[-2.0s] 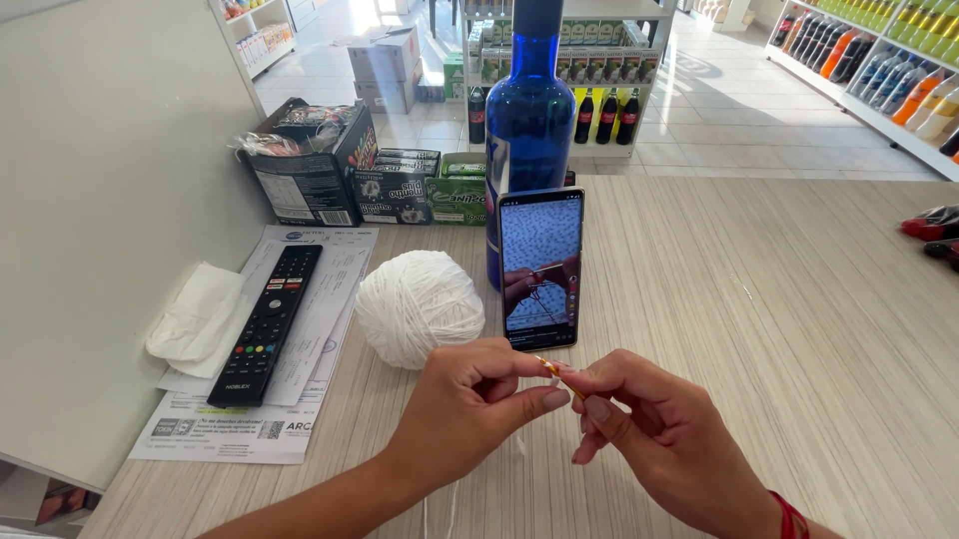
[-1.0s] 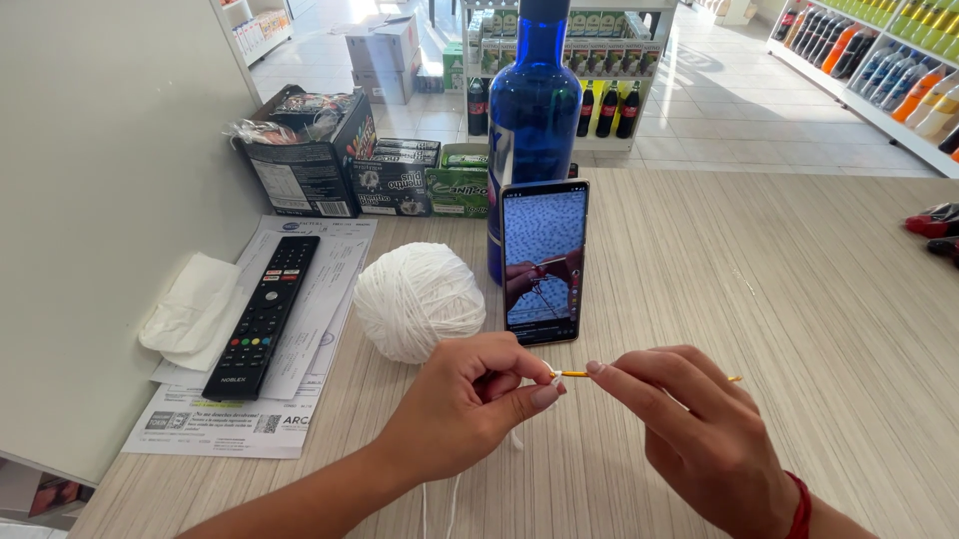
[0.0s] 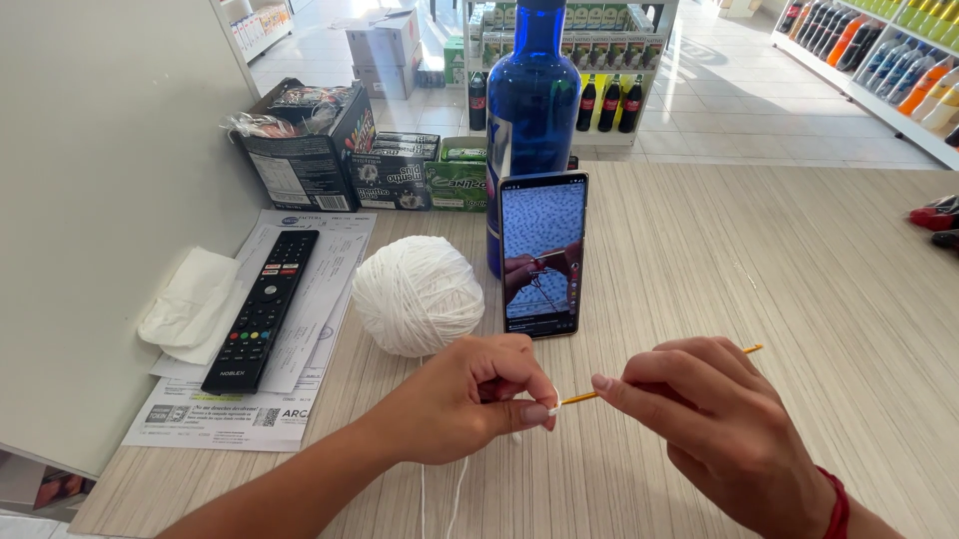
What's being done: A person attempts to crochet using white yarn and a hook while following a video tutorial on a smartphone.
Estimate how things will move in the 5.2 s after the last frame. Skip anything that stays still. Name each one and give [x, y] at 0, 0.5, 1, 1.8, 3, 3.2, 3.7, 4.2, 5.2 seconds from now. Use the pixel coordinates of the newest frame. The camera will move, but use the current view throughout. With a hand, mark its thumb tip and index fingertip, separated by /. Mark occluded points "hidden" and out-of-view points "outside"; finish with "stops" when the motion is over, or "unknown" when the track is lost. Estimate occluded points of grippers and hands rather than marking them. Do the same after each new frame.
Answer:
gold crochet hook: [656, 376] [620, 420] [609, 415] [603, 385] [615, 390] [611, 406] [583, 413] [559, 415] [573, 418]
white yarn crochet chain: [551, 412] [563, 453] [556, 396] [555, 377] [543, 428] [548, 410] [540, 383] [526, 405] [532, 415]
left hand: [554, 416]/[555, 424] [562, 464]/[568, 462] [561, 404]/[577, 391] [546, 390]/[565, 363] [550, 415]/[549, 442] [555, 407]/[561, 418] [566, 385]/[563, 402] [551, 377]/[540, 405] [564, 384]/[541, 410]
right hand: [633, 389]/[603, 384] [608, 421]/[589, 440] [607, 410]/[563, 382] [602, 388]/[577, 361] [619, 383]/[590, 399] [597, 397]/[581, 410] [564, 395]/[571, 396] [543, 347]/[548, 272] [558, 412]/[561, 397]

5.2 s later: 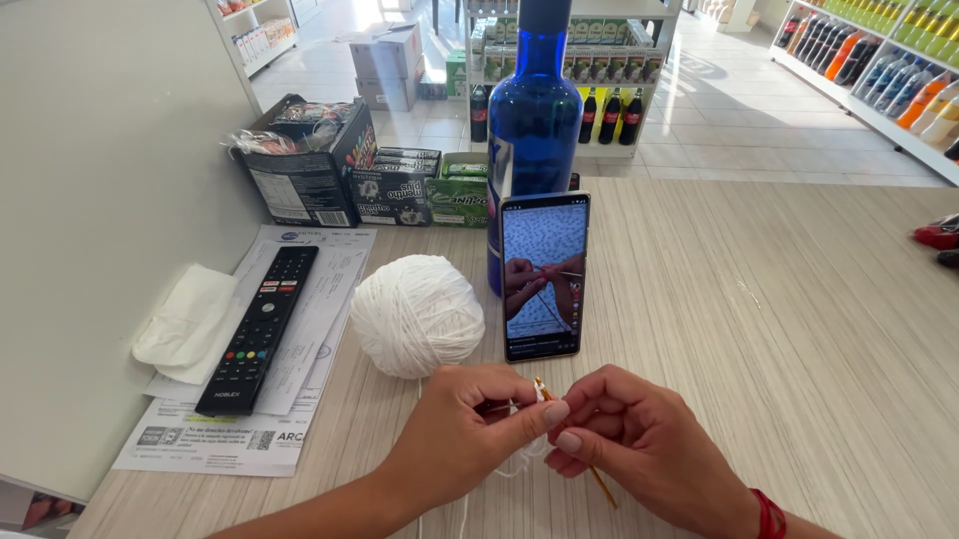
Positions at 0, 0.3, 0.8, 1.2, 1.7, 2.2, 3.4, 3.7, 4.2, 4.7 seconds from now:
gold crochet hook: [575, 442] [587, 437] [588, 424] [590, 421] [592, 413] [591, 420] [585, 422] [582, 426] [578, 438] [582, 434]
white yarn crochet chain: [533, 439] [548, 421] [556, 418] [551, 417] [552, 413] [553, 416] [551, 428] [543, 441] [545, 447] [542, 451]
left hand: [565, 407]/[543, 434] [571, 429]/[540, 434] [556, 425]/[549, 431] [549, 426]/[541, 436] [549, 417]/[539, 432] [560, 417]/[530, 432] [557, 405]/[547, 418] [559, 411]/[560, 413] [564, 417]/[554, 432] [559, 414]/[554, 430]
right hand: [560, 434]/[563, 419] [566, 432]/[556, 399] [565, 421]/[559, 421] [568, 416]/[562, 416] [568, 415]/[564, 404] [563, 422]/[563, 409] [560, 428]/[552, 417] [562, 432]/[552, 420] [563, 435]/[554, 429] [562, 439]/[546, 389]

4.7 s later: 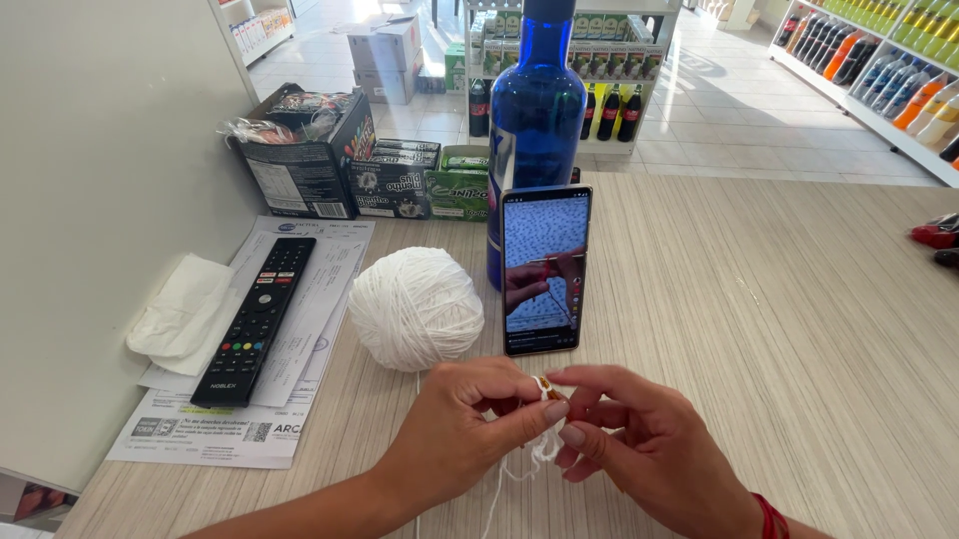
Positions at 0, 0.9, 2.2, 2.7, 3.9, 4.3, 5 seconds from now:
gold crochet hook: [584, 427] [586, 427] [586, 429] [576, 448] [581, 462] stops
white yarn crochet chain: [545, 443] [546, 450] [547, 451] [546, 456] [548, 467] stops
left hand: [562, 407]/[557, 423] [569, 414]/[564, 427] [570, 414]/[561, 431] [563, 418]/[542, 441] [571, 431]/[552, 454] stops
right hand: [564, 432]/[548, 382] [569, 433]/[549, 393] [569, 431]/[548, 396] [581, 382]/[573, 344] [563, 342]/[559, 290] [557, 346]/[551, 287] [555, 349]/[550, 287]

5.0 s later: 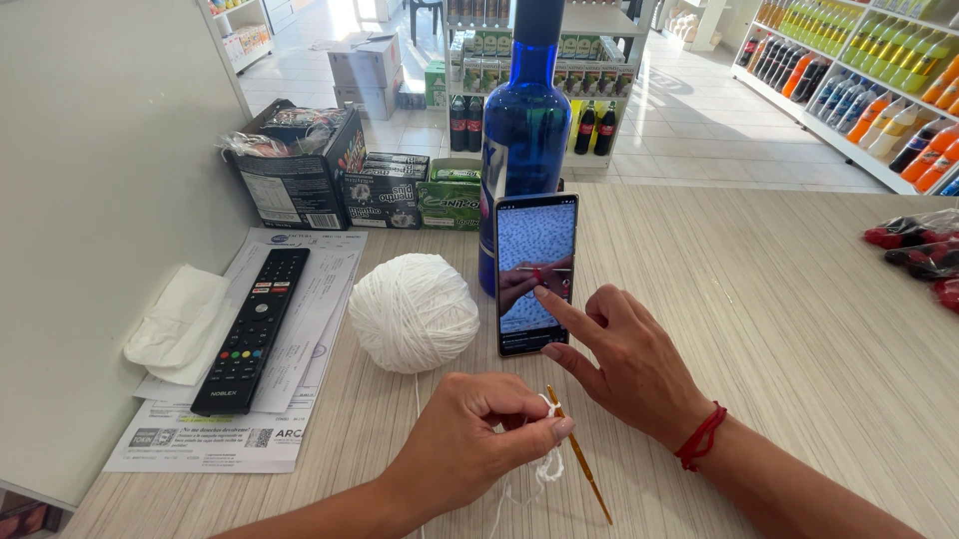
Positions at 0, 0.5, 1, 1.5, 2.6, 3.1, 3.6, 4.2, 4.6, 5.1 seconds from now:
gold crochet hook: [578, 454] [580, 454] [580, 455] [580, 455] [574, 464] [574, 462] [563, 440] stops
white yarn crochet chain: [550, 461] [550, 462] [550, 463] [550, 464] [545, 482] [547, 482] [558, 441] stops
left hand: [569, 425]/[549, 451] [569, 426]/[546, 451] [569, 425]/[548, 451] [570, 426]/[550, 451] [574, 445]/[548, 474] [572, 450]/[560, 471] [558, 456]/[562, 449] [556, 457]/[560, 453] stops
right hand: [549, 350]/[542, 291] [549, 348]/[542, 292] [548, 349]/[540, 294] [546, 350]/[540, 289] [545, 398]/[530, 354] [542, 405]/[526, 357] [549, 407]/[530, 351] stops

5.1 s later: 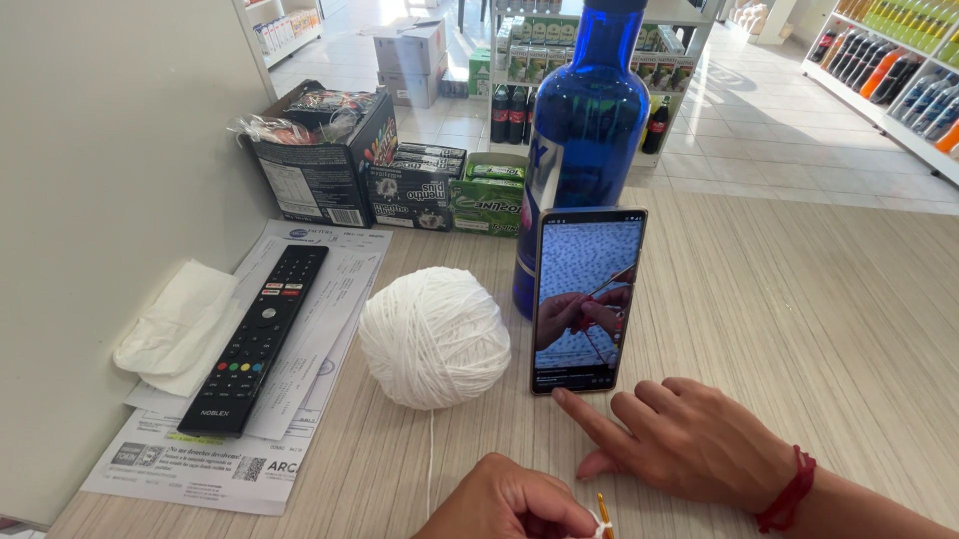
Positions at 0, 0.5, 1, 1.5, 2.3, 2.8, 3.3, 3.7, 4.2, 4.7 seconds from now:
gold crochet hook: [607, 526] [606, 527] outside [634, 534] [629, 538] outside outside outside outside outside
white yarn crochet chain: [601, 530] [600, 532] [596, 535] outside [575, 534] [560, 538] [558, 535] outside outside outside
left hand: outside outside outside [607, 488]/[604, 519] [598, 489]/[605, 518] [582, 493]/[576, 519] [587, 494]/[576, 520] [595, 505]/[587, 533] [615, 511]/outside [609, 506]/outside
right hand: [579, 468]/[563, 396] [574, 453]/[588, 331] [580, 442]/[589, 341] [600, 499]/[585, 459] [592, 515]/[583, 471] [630, 479]/[599, 436] [577, 397]/[588, 342] [591, 387]/[600, 331] [593, 387]/[604, 324] [578, 409]/[580, 336]

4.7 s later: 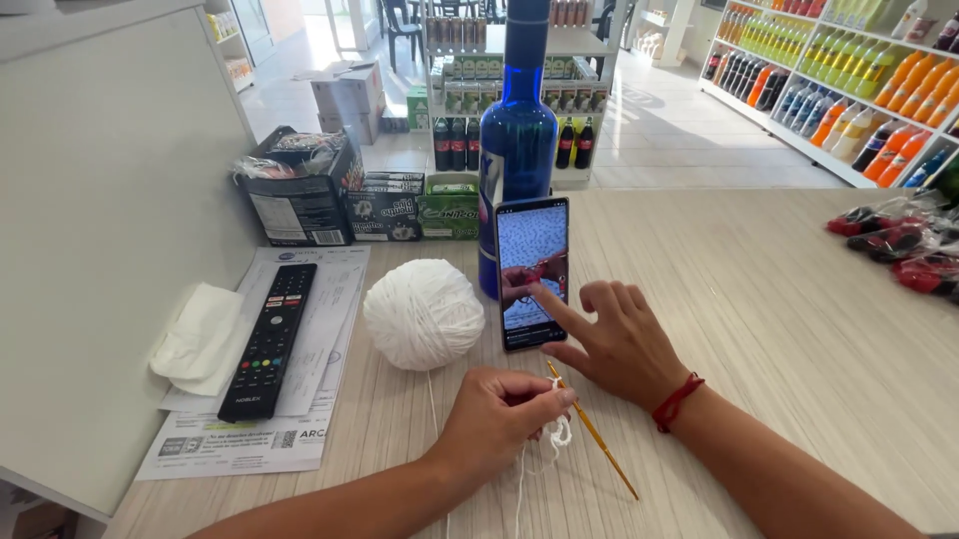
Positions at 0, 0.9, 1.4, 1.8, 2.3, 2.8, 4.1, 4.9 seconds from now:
gold crochet hook: [592, 430] [576, 409] [576, 393] [586, 391] [598, 385] [596, 388] [601, 378] [606, 353]
white yarn crochet chain: [559, 430] [555, 429] [545, 408] [547, 407] [531, 383] [528, 379] [552, 406] [545, 386]
left hand: [572, 394]/[558, 423] [571, 394]/[571, 415] [558, 375]/[552, 394] [566, 380]/[561, 389] [544, 382]/[545, 376] [539, 377]/[545, 348] [556, 387]/[562, 355] [553, 387]/[552, 364]
right hand: [544, 348]/[538, 290] [570, 373]/[555, 336] [566, 406]/[563, 379] [577, 401]/[556, 375] [587, 396]/[556, 367] [581, 387]/[560, 377] [584, 377]/[554, 343] [594, 362]/[565, 363]

